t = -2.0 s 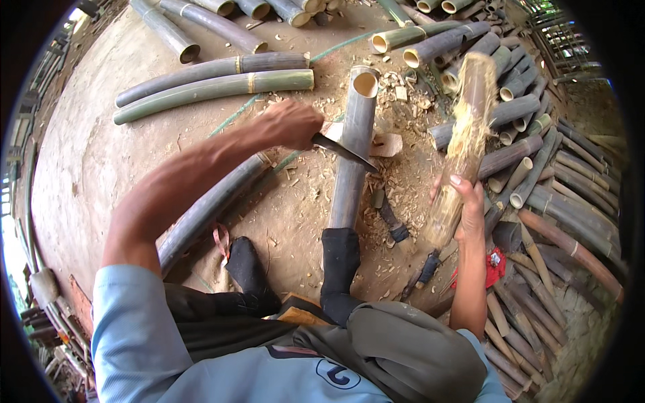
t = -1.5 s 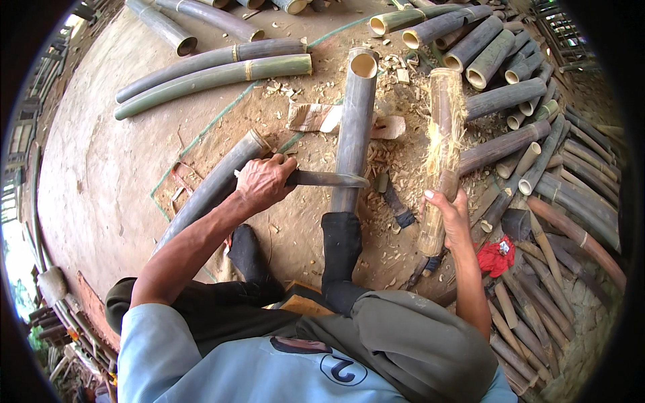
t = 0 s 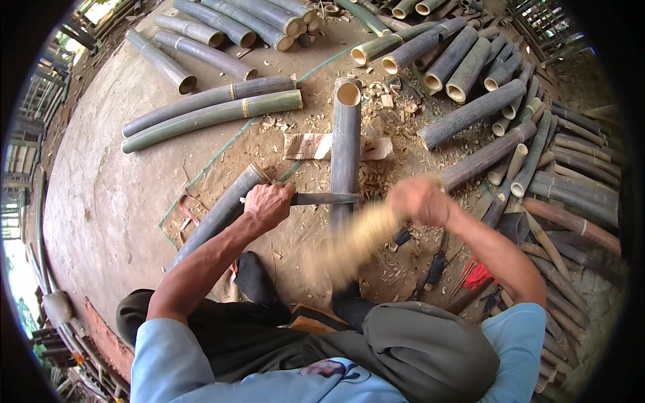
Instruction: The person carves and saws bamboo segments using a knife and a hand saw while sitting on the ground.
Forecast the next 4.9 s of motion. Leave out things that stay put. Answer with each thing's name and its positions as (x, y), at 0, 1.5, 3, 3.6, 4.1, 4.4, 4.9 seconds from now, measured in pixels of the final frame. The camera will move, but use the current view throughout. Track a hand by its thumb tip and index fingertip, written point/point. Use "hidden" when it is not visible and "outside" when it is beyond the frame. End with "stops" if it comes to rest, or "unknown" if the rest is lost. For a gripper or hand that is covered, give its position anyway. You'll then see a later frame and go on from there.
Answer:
long knife with black wrapped handle: (305, 198) (297, 190) (319, 158) (308, 161) (304, 164) (310, 165) (303, 197)
frayed bamboo mallet: (371, 232) (365, 194) (445, 83) (363, 153) (371, 127) (436, 130) (406, 147)
left hand: (282, 197)/(282, 196) (285, 190)/(284, 183) (311, 166)/(287, 162) (307, 172)/(288, 165) (298, 175)/(281, 179) (289, 170)/(283, 159) (288, 201)/(283, 194)
right hand: (393, 212)/(387, 200) (398, 199)/(391, 172) (396, 158)/(416, 122) (380, 180)/(384, 144) (381, 175)/(394, 130) (426, 167)/(426, 148) (400, 186)/(406, 159)

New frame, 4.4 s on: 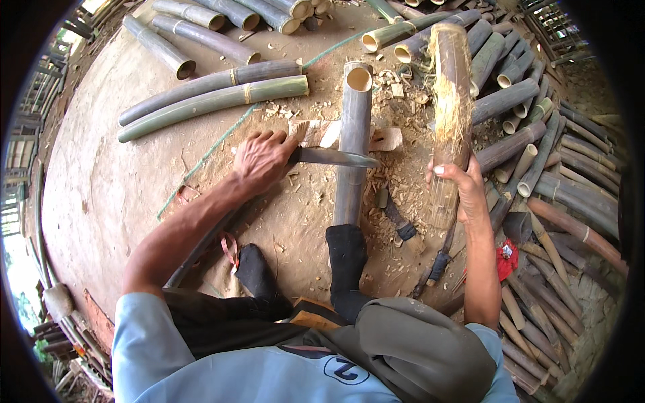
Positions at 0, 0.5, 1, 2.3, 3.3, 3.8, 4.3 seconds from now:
long knife with black wrapped handle: (314, 155) (307, 188) (301, 184) (297, 170) (303, 147) (305, 148) (301, 183)
frayed bamboo mallet: (450, 126) (418, 142) (355, 240) (347, 236) (371, 156) (387, 114) (399, 145)
left hand: (292, 160)/(286, 149) (291, 192)/(285, 185) (279, 182)/(278, 181) (299, 176)/(299, 167) (299, 155)/(272, 152) (299, 155)/(272, 151) (300, 182)/(275, 174)
right hand: (439, 165)/(438, 144) (410, 184)/(417, 154) (390, 210)/(386, 198) (387, 241)/(378, 209) (385, 200)/(402, 156) (381, 163)/(408, 119) (400, 188)/(414, 144)

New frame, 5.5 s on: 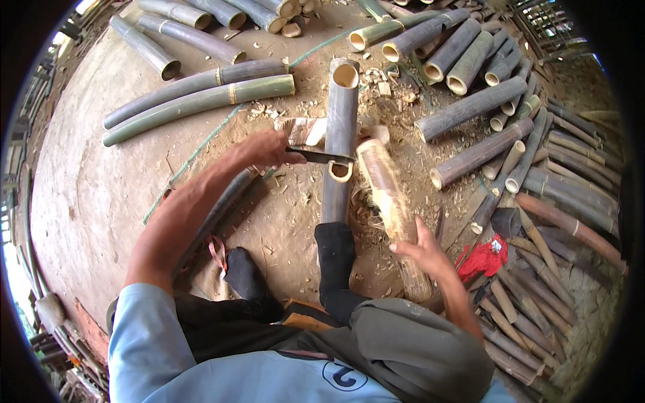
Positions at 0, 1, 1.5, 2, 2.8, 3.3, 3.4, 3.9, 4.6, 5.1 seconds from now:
long knife with black wrapped handle: (305, 155) (280, 180) (284, 178) (297, 182) (301, 178) (313, 156) (312, 158) (311, 158) (304, 177) (296, 149)
frayed bamboo mallet: (395, 217) (359, 190) (344, 222) (333, 241) (357, 226) (428, 123) (425, 144) (400, 191) (401, 215) (430, 156)
left hand: (305, 161)/(280, 160) (257, 178)/(260, 175) (263, 177)/(263, 172) (278, 181)/(275, 179) (276, 177)/(276, 174) (307, 163)/(286, 162) (308, 165)/(286, 163) (307, 166)/(284, 165) (288, 183)/(298, 158) (291, 163)/(285, 159)
right hand: (405, 231)/(425, 202) (386, 196)/(370, 171) (367, 185)/(356, 176) (366, 236)/(347, 216) (379, 197)/(367, 180) (418, 163)/(433, 134) (417, 184)/(430, 159) (406, 221)/(422, 194) (425, 226)/(430, 192) (439, 205)/(454, 171)

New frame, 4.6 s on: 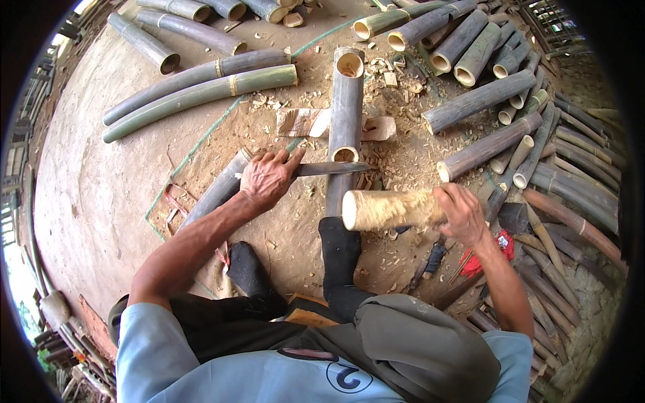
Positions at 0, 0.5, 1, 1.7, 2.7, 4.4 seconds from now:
long knife with black wrapped handle: (307, 169) (300, 140) (293, 147) (278, 153) (213, 142) (213, 142)
frayed bamboo mallet: (408, 209) (437, 148) (364, 161) (343, 156) hidden hidden
short curved carving knife with wooden handle: (401, 230) (401, 230) (401, 230) (401, 230) (401, 230) (426, 216)
left hand: (292, 175)/(301, 149) (294, 155)/(288, 150) (286, 151)/(264, 152) (281, 161)/(266, 154) (163, 97)/(162, 92) (384, 202)/(378, 199)
right hand: (432, 220)/(438, 185) (447, 199)/(462, 164) (384, 195)/(397, 152) (372, 190)/(377, 145) (390, 287)/(397, 264) (426, 213)/(415, 203)

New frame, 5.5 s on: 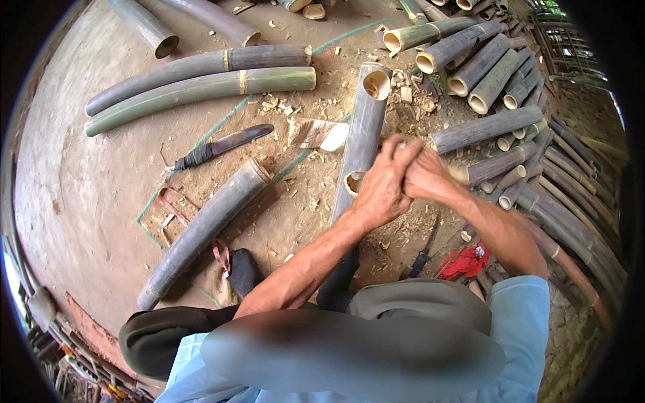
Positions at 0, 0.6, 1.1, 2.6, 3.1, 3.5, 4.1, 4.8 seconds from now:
short curved carving knife with wooden handle: (413, 178) (388, 207) (322, 237) (352, 231) (326, 202) (317, 208) (319, 205) (315, 221)
left hand: (401, 187)/(417, 140) (393, 231)/(414, 186) (302, 263)/(291, 236) (353, 269)/(333, 247) (306, 219)/(297, 206) (309, 231)/(294, 220) (309, 224)/(297, 216) (308, 251)/(293, 245)
right hand: (390, 175)/(391, 164) (376, 206)/(377, 191) (351, 206)/(331, 217) (356, 208)/(349, 219) (354, 186)/(343, 188) (344, 189)/(335, 191) (347, 186)/(337, 189) (341, 201)/(330, 213)

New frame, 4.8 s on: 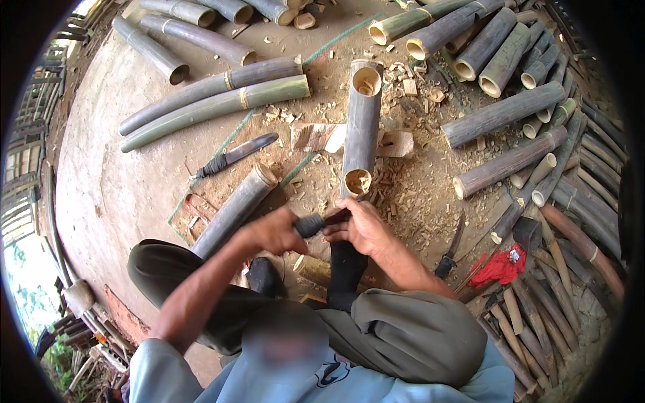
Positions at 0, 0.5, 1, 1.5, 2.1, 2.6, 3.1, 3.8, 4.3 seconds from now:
short curved carving knife with wooden handle: (316, 222) (331, 225) (346, 195) (408, 203) (380, 152) (402, 207) (360, 242) (413, 203) (407, 241)
long green bamboo pole: (214, 106) (214, 106) (214, 106) (214, 106) (214, 106) (214, 106) (214, 106) (211, 108) (191, 104)
left hand: (306, 250)/(294, 244) (331, 258)/(316, 241) (325, 206)/(318, 205) (405, 222)/(442, 198) (393, 167)/(377, 115) (410, 224)/(438, 162) (358, 240)/(410, 210) (207, 96)/(204, 114) (186, 87)/(198, 77)
right hand: (339, 200)/(330, 213) (342, 198)/(334, 211) (360, 189)/(340, 192) (399, 197)/(406, 191) (379, 163)/(375, 143) (408, 219)/(399, 197) (355, 209)/(355, 207) (407, 213)/(423, 201) (384, 186)/(386, 156)

